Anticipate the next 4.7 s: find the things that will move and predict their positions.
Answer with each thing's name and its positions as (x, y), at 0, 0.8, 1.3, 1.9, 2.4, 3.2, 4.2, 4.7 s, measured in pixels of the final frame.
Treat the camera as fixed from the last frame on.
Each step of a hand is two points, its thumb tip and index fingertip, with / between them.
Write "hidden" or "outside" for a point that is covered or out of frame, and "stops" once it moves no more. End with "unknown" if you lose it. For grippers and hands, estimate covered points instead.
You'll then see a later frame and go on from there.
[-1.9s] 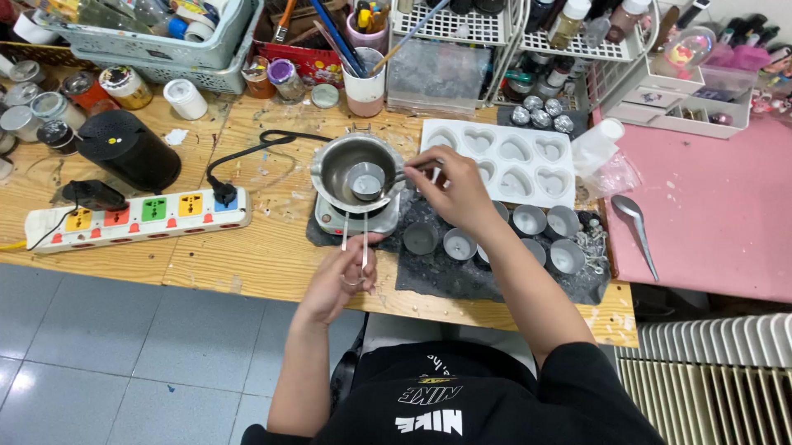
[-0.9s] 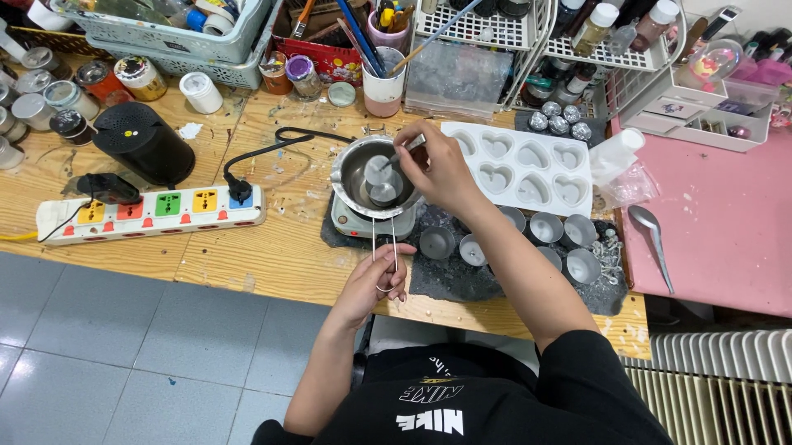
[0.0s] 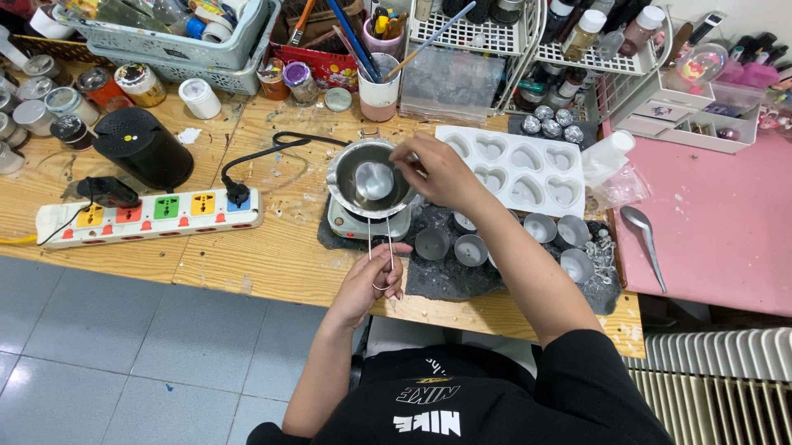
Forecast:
metal tweezers: (403, 161) (418, 208) (420, 208) (458, 170) (481, 200) (616, 251) (646, 255) (646, 255)
aluminium tealight cup: (374, 180) (384, 191) (386, 189) (401, 174) (439, 209) stops
left hand: (386, 250)/(409, 251) (380, 249)/(405, 251) (381, 250)/(405, 251) (381, 252)/(403, 250) (374, 248)/(398, 246) (427, 289)/(410, 251) (535, 281)/(522, 274) (535, 203)/(524, 180)
right hand: (400, 166)/(396, 157) (428, 228)/(423, 227) (433, 229)/(425, 226) (456, 172)/(461, 165) (478, 198)/(482, 194) (603, 246)/(614, 243) (585, 191)/(583, 192) (576, 188)/(583, 186)

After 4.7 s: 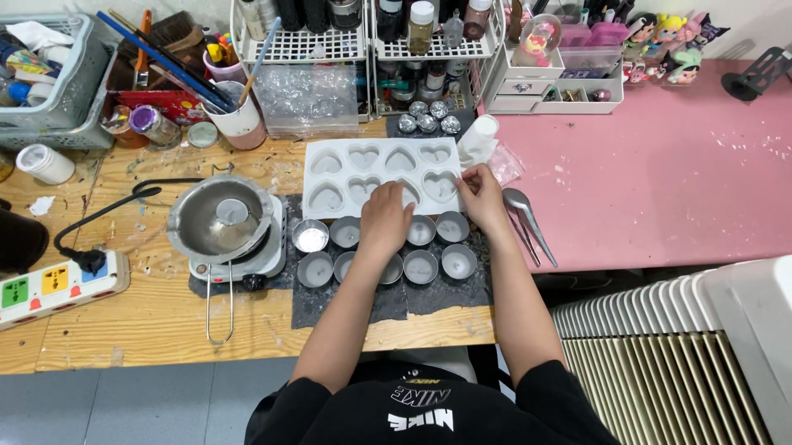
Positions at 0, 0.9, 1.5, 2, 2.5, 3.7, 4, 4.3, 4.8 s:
steel melting pot with wire handle: (220, 218) (220, 218) (220, 218) (220, 218) (220, 218) (224, 237) stops
metal spoon: (530, 220) (530, 220) (530, 220) (530, 220) (527, 219) (345, 198) (250, 220) (247, 236) (254, 246)
left hand: (412, 206)/(400, 185) (419, 207)/(396, 180) (400, 180)/(374, 159) (390, 179)/(370, 158) (339, 290)/(356, 278) (261, 302)/(274, 296) (261, 304)/(265, 306) stops
right hand: (457, 181)/(464, 177) (459, 179)/(464, 175) (418, 185)/(414, 161) (412, 184)/(403, 164) (520, 235)/(526, 222) (376, 200)/(368, 200) (250, 233)/(240, 223) (249, 244)/(240, 236) (251, 252)/(248, 244)

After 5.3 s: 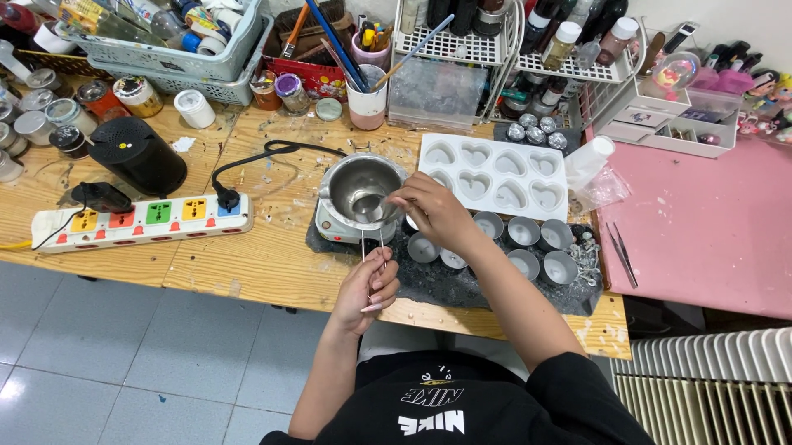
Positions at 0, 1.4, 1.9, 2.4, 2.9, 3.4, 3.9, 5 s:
metal spoon: (386, 203) (396, 192) (387, 197) (392, 197) (388, 201) (396, 186) (389, 197) (399, 181)
right hand: (394, 203)/(390, 200) (401, 196)/(400, 192) (393, 200)/(387, 195) (403, 199)/(397, 197) (400, 203)/(391, 198) (411, 194)/(404, 193) (399, 202)/(395, 197) (416, 173)/(409, 179)

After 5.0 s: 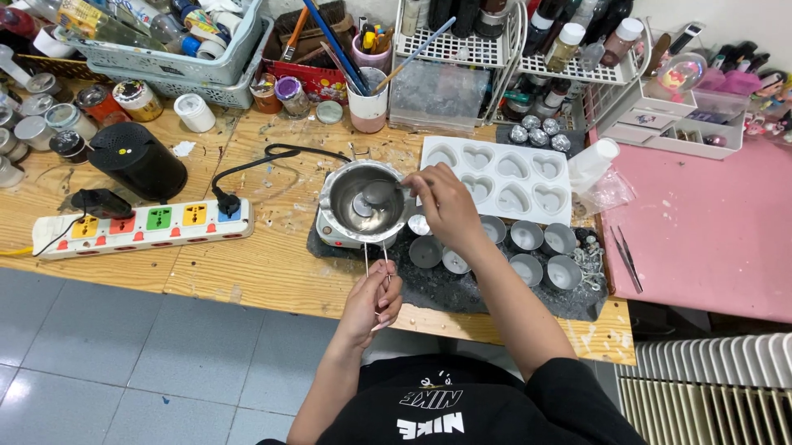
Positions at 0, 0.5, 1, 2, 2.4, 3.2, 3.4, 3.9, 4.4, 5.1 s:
metal spoon: (398, 188) (395, 195) (387, 207) (400, 192) (399, 196) (395, 208) (400, 197) (407, 200) (392, 203) (395, 202)
right hand: (416, 180)/(409, 186) (400, 197)/(396, 197) (402, 197)/(397, 201) (409, 196)/(406, 195) (405, 200)/(406, 198) (406, 208)/(404, 207) (409, 197)/(406, 197) (416, 193)/(410, 198) (413, 195)/(404, 197) (413, 202)/(407, 199)

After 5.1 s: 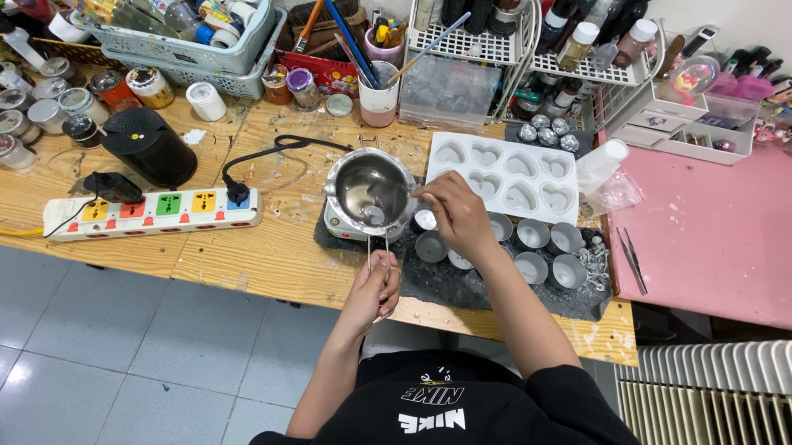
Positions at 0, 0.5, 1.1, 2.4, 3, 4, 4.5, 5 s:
metal spoon: (405, 195) (402, 190) (399, 190) (407, 200) (408, 203) (390, 211) (390, 221) (396, 204)
right hand: (422, 196)/(416, 193) (419, 199)/(415, 197) (415, 206)/(411, 201) (419, 217)/(413, 209) (424, 212)/(419, 210) (414, 227)/(404, 222) (407, 237)/(400, 233) (440, 195)/(422, 199)

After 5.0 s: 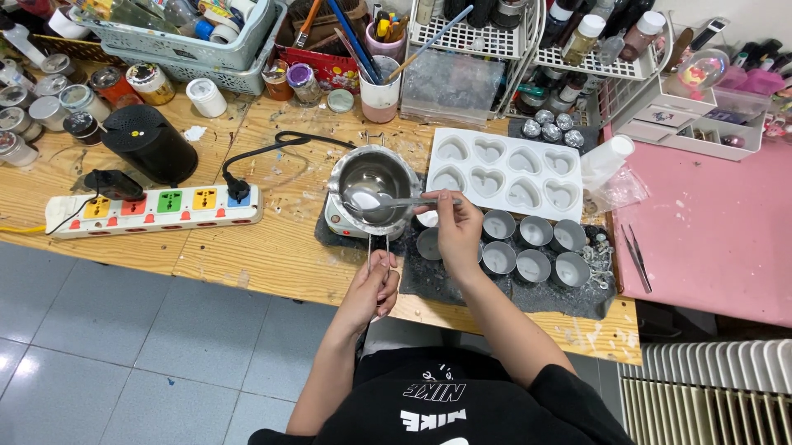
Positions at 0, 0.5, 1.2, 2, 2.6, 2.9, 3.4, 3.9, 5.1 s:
metal spoon: (396, 201) (461, 206) (673, 267) (463, 215) (428, 194) (423, 195) (423, 195) (423, 195) (406, 202)
aluminium tealight cup with grey wax: (429, 245) (429, 245) (429, 245) (429, 245) (429, 245) (429, 245) (415, 204) (360, 194) (382, 193)
right hand: (443, 192)/(425, 195) (507, 200)/(486, 204) (675, 283)/(668, 279) (447, 227)/(439, 212) (435, 195)/(432, 171) (424, 256)/(454, 223) (421, 231)/(429, 203) (366, 209)/(371, 198) (408, 202)/(407, 197)

